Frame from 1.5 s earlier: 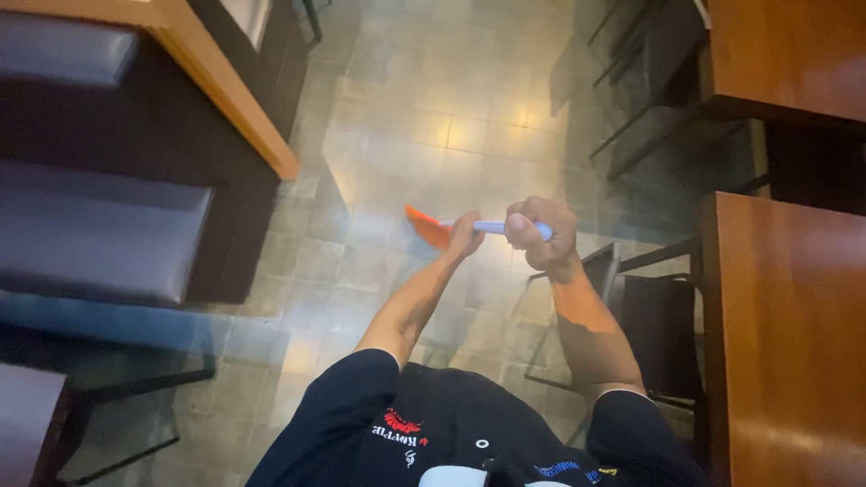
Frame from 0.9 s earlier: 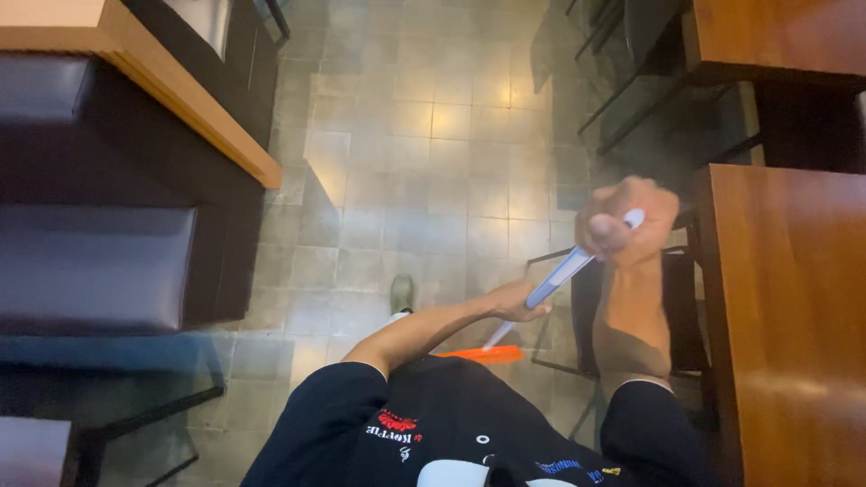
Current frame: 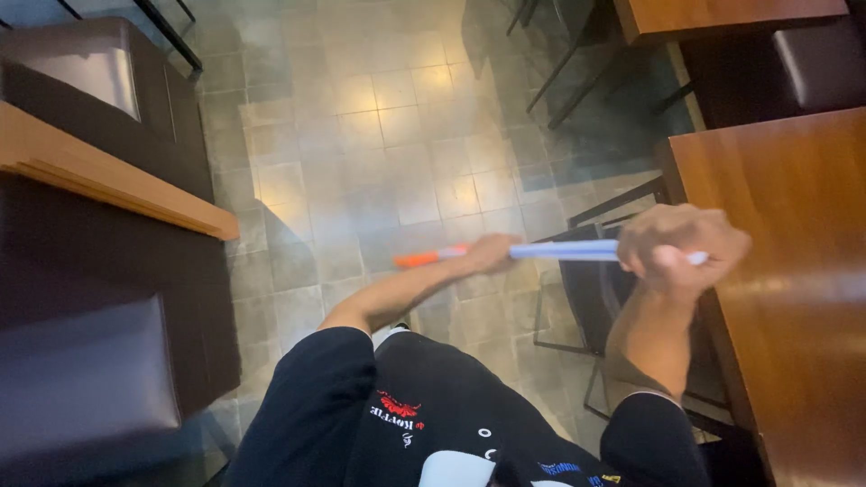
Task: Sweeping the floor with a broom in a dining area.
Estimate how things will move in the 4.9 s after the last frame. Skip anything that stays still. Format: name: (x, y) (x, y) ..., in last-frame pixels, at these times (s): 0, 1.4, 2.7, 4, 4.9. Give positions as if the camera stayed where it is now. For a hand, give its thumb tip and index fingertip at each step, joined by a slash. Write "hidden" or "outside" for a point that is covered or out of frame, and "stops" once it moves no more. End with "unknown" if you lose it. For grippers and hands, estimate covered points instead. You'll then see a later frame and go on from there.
broom with orange head and pale blue handle: (514, 252) (418, 186) (344, 179) (289, 192) (391, 173)
left hand: (519, 261)/(523, 252) (443, 194)/(439, 197) (378, 178)/(374, 177) (326, 182)/(322, 185) (397, 176)/(391, 176)
right hand: (665, 236)/(671, 265) (526, 149)/(538, 167) (327, 174)/(357, 174) (283, 111)/(311, 109) (425, 95)/(443, 90)

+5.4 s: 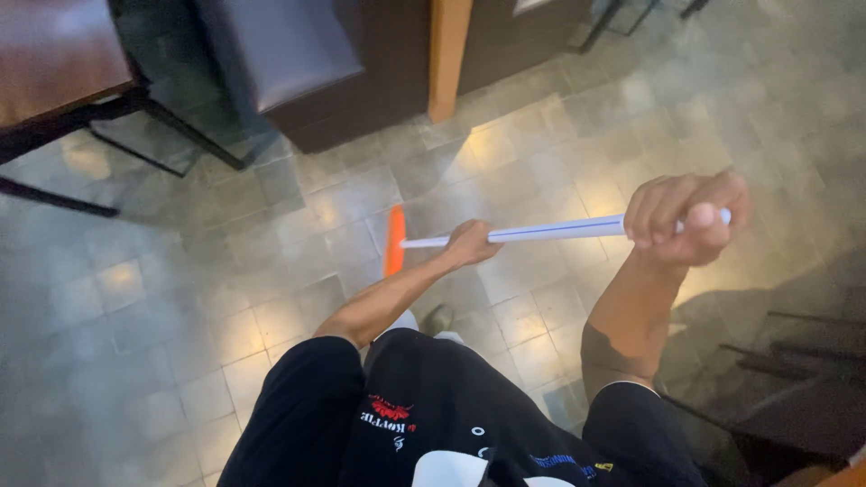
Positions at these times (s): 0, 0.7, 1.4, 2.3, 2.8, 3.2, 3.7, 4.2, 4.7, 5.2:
broom with orange head and pale blue handle: (492, 237) (499, 286) (462, 341) (599, 277) (612, 282) (590, 279) (662, 264) (563, 233) (568, 190) (582, 143)
left hand: (503, 242)/(496, 242) (510, 284)/(508, 279) (481, 332)/(477, 328) (593, 273)/(590, 272) (607, 286)/(601, 282) (577, 282)/(569, 284) (639, 259)/(632, 259) (548, 240)/(538, 241) (560, 212)/(556, 214) (579, 181)/(571, 182)
right hand: (701, 206)/(702, 218) (545, 306)/(575, 328) (673, 363)/(662, 374) (685, 303)/(698, 321) outside (760, 247)/(762, 265) (747, 311)/(768, 326) (832, 213)/(815, 231) (684, 150)/(690, 180) (717, 88)/(729, 108)

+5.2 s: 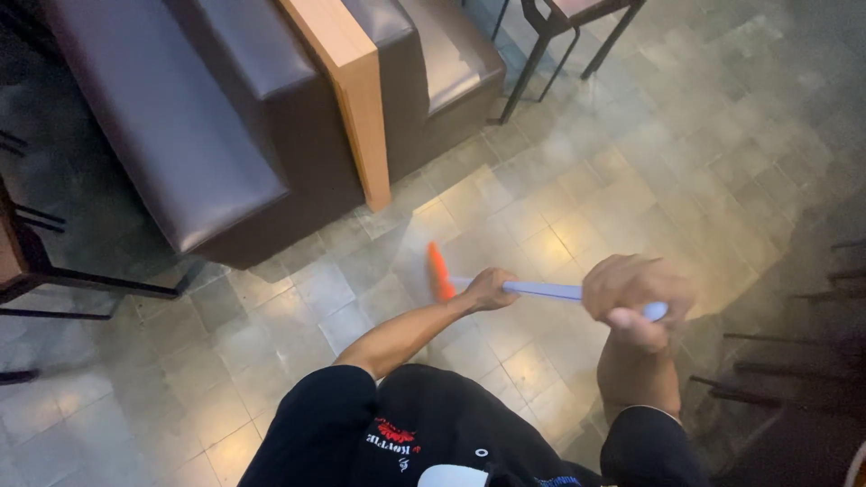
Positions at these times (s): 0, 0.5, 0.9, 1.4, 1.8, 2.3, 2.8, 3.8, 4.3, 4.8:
broom with orange head and pale blue handle: (507, 287) (422, 254) (503, 243) (505, 223) (529, 187) (662, 241) (610, 267) (711, 272) (638, 337) (676, 294)
left hand: (518, 291)/(510, 292) (429, 260)/(426, 263) (510, 255)/(510, 255) (507, 240)/(499, 241) (514, 201)/(507, 199) (622, 268)/(614, 264) (575, 286)/(561, 287) (655, 314)/(659, 306) (572, 382)/(569, 378) (624, 316)/(622, 312)
right hand: (613, 311)/(630, 320) (504, 206)/(523, 227) (549, 220)/(562, 245) (656, 194)/(658, 218) (619, 175)/(623, 198) outside (783, 209)/(787, 229) outside (835, 315)/(827, 341) (804, 336)/(783, 364)

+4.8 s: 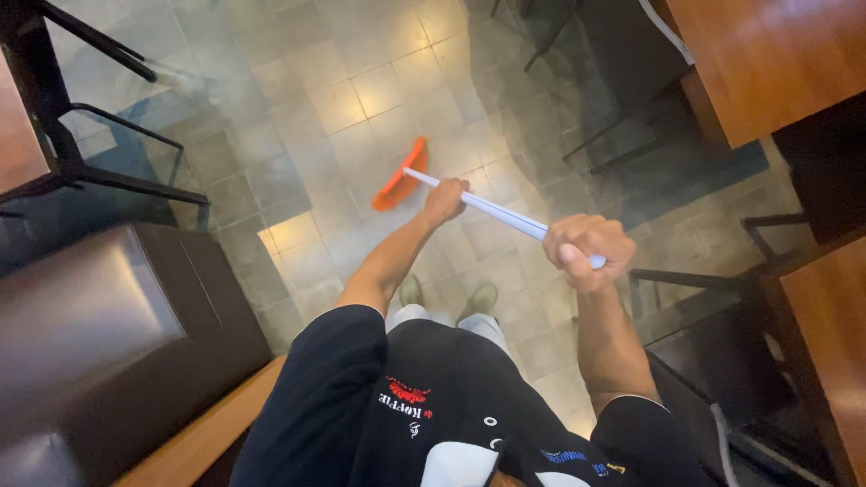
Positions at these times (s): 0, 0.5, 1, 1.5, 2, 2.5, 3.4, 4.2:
broom with orange head and pale blue handle: (465, 198) (622, 264) (617, 247) (637, 216) (710, 245) (608, 145) (591, 71) (648, 106)
left hand: (469, 197)/(464, 197) (602, 266)/(606, 263) (584, 251)/(589, 248) (609, 215)/(605, 213) (667, 259)/(672, 256) (575, 166)/(573, 166) (564, 114)/(565, 112) (637, 151)/(619, 151)
right hand: (564, 243)/(585, 265) outside (802, 283)/(811, 296) outside (800, 218)/(817, 243) (819, 133)/(812, 159) outside/(733, 16) outside

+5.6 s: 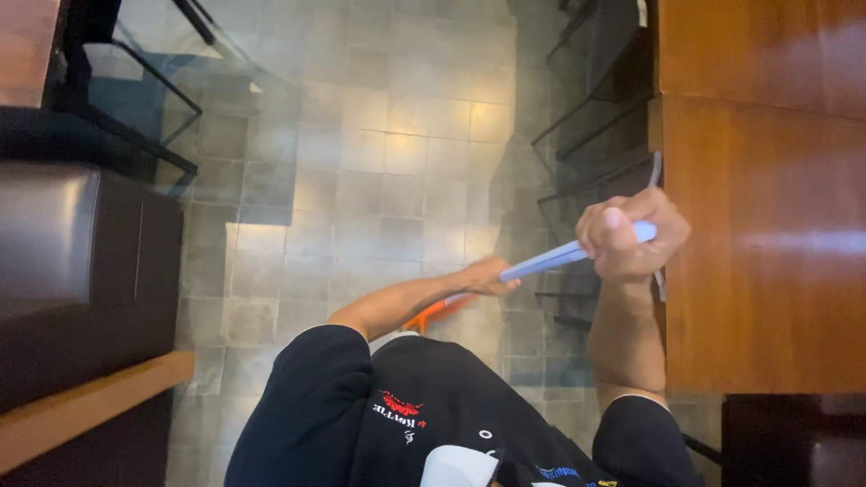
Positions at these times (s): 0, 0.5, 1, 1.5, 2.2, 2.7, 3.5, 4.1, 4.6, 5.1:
broom with orange head and pale blue handle: (505, 276) (452, 162) (401, 247) (410, 208) (407, 191) (425, 157) (390, 128) (333, 135) (285, 97) (175, 166)
left hand: (517, 289)/(505, 286) (464, 167)/(453, 164) (423, 250)/(418, 249) (422, 205)/(418, 202) (413, 199)/(408, 205) (430, 167)/(424, 173) (393, 144)/(393, 152) (355, 150)/(354, 151) (332, 106)/(332, 122) (220, 175)/(218, 179)
right hand: (618, 202)/(627, 224) (534, 162)/(542, 184) (551, 104)/(547, 123) (447, 163)/(476, 171) outside (465, 40)/(492, 36) outside (330, 59)/(361, 47) outside (135, 65)/(180, 69)

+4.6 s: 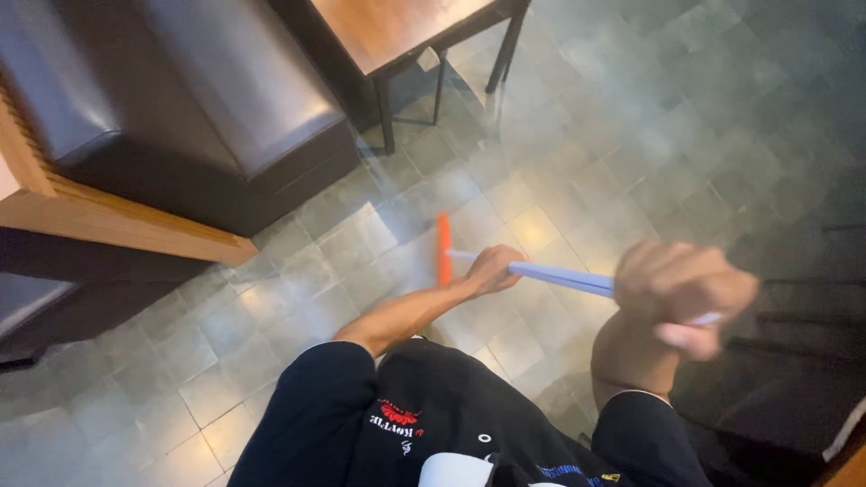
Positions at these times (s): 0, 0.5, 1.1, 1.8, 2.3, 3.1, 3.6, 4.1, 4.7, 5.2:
broom with orange head and pale blue handle: (513, 268) (395, 200) (488, 199) (471, 134) (484, 202) (469, 260) (610, 239) (640, 260) (608, 301) (665, 303)
left hand: (527, 264)/(515, 271) (408, 206)/(404, 206) (499, 218)/(496, 217) (480, 147)/(472, 145) (492, 222)/(490, 218) (465, 270)/(460, 269) (588, 240)/(580, 243) (601, 258)/(588, 265) (579, 295)/(572, 300) (641, 291)/(632, 288)
right hand: (656, 316)/(688, 312) (455, 180)/(475, 199) (541, 162)/(553, 194) (515, 143)/(508, 149) (559, 157)/(571, 192) (601, 222)/(610, 243) (707, 237)/(734, 253) outside (752, 295)/(764, 301) outside

